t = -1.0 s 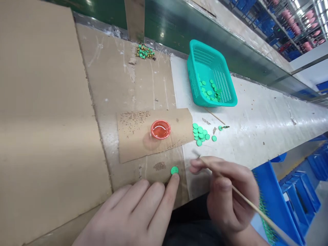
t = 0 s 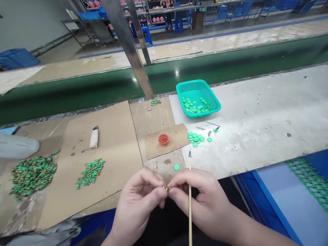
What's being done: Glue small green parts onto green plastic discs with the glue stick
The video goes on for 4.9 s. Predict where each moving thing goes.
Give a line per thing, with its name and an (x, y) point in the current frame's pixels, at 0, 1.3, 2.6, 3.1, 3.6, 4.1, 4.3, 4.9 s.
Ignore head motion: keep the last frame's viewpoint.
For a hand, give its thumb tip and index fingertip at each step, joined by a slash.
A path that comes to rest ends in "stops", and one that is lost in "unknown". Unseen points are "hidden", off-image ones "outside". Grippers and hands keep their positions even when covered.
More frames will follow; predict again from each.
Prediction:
wooden glue stick with metal tip: (190, 198) (203, 143) (206, 152) (179, 149) (177, 153) (172, 143) (190, 142) (188, 154)
small green and gold part: (168, 189) (174, 165) (177, 166) stops
left hand: (167, 188)/(160, 190) (172, 166)/(170, 168) (174, 172)/(177, 169) (175, 169)/(176, 168) (171, 171)/(175, 170) (171, 171)/(176, 169) stops
right hand: (167, 191)/(167, 202) (201, 156)/(203, 151) (197, 159)/(191, 162) (183, 159)/(178, 166) (183, 160)/(174, 166) (180, 158)/(180, 167) (184, 155)/(188, 164) (183, 163)/(183, 172)

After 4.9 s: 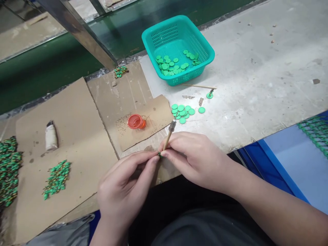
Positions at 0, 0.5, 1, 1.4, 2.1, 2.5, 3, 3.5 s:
wooden glue stick with metal tip: (168, 137) (157, 142) (164, 134) (157, 138) (150, 134) (168, 137) (162, 144) (193, 126)
right hand: (163, 151)/(164, 164) (160, 153)/(163, 168) (162, 147)/(170, 161) (159, 149)/(161, 162) (160, 148)/(166, 162) (161, 153)/(168, 164) (159, 155)/(165, 168) (176, 145)/(179, 154)

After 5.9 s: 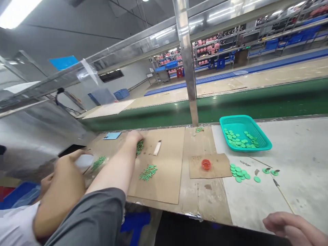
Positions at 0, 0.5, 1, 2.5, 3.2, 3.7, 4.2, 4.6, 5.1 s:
wooden glue stick with metal tip: hidden (251, 178) (246, 182) (238, 182) (218, 158) (217, 158) (219, 176) (221, 193) (221, 192)
green plastic disc: (239, 180) (235, 174) hidden (211, 188) stops

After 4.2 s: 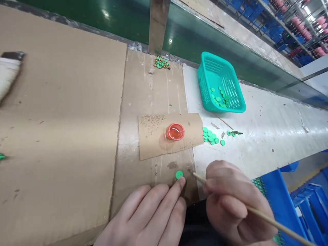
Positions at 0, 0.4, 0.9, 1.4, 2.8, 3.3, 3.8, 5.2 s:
wooden glue stick with metal tip: (225, 173) (226, 208) (226, 206) (229, 205) (234, 133) (225, 131) (251, 204) (224, 204)
left hand: (170, 211)/(178, 203) (169, 221)/(181, 202) (175, 220)/(181, 202) (175, 220)/(182, 203) unknown

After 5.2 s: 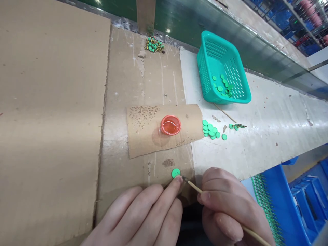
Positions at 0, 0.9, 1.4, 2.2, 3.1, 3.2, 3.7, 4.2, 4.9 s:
wooden glue stick with metal tip: (228, 214) (202, 193) (241, 193) (236, 170) (205, 161) (203, 161) (185, 175) (213, 176) (194, 212)
green plastic disc: (176, 173) (176, 173) (176, 173) (176, 173) (176, 178) (175, 179) stops
small green and gold part: hidden hidden (184, 193) (182, 183) (179, 181) stops
left hand: (161, 213)/(176, 206) (131, 225)/(140, 227) (195, 203)/(174, 197) (178, 185)/(180, 187) (171, 187)/(178, 187) (172, 188)/(177, 188) (171, 186)/(173, 186) (174, 187)/(177, 187) (174, 189)/(176, 190)
right hand: (229, 227)/(207, 202) (180, 185)/(180, 195) (230, 190)/(235, 192) (229, 182)/(229, 187) (204, 180)/(198, 194) (203, 180)/(196, 193) (199, 184)/(184, 194) (208, 187)/(201, 196) (200, 194)/(191, 212)

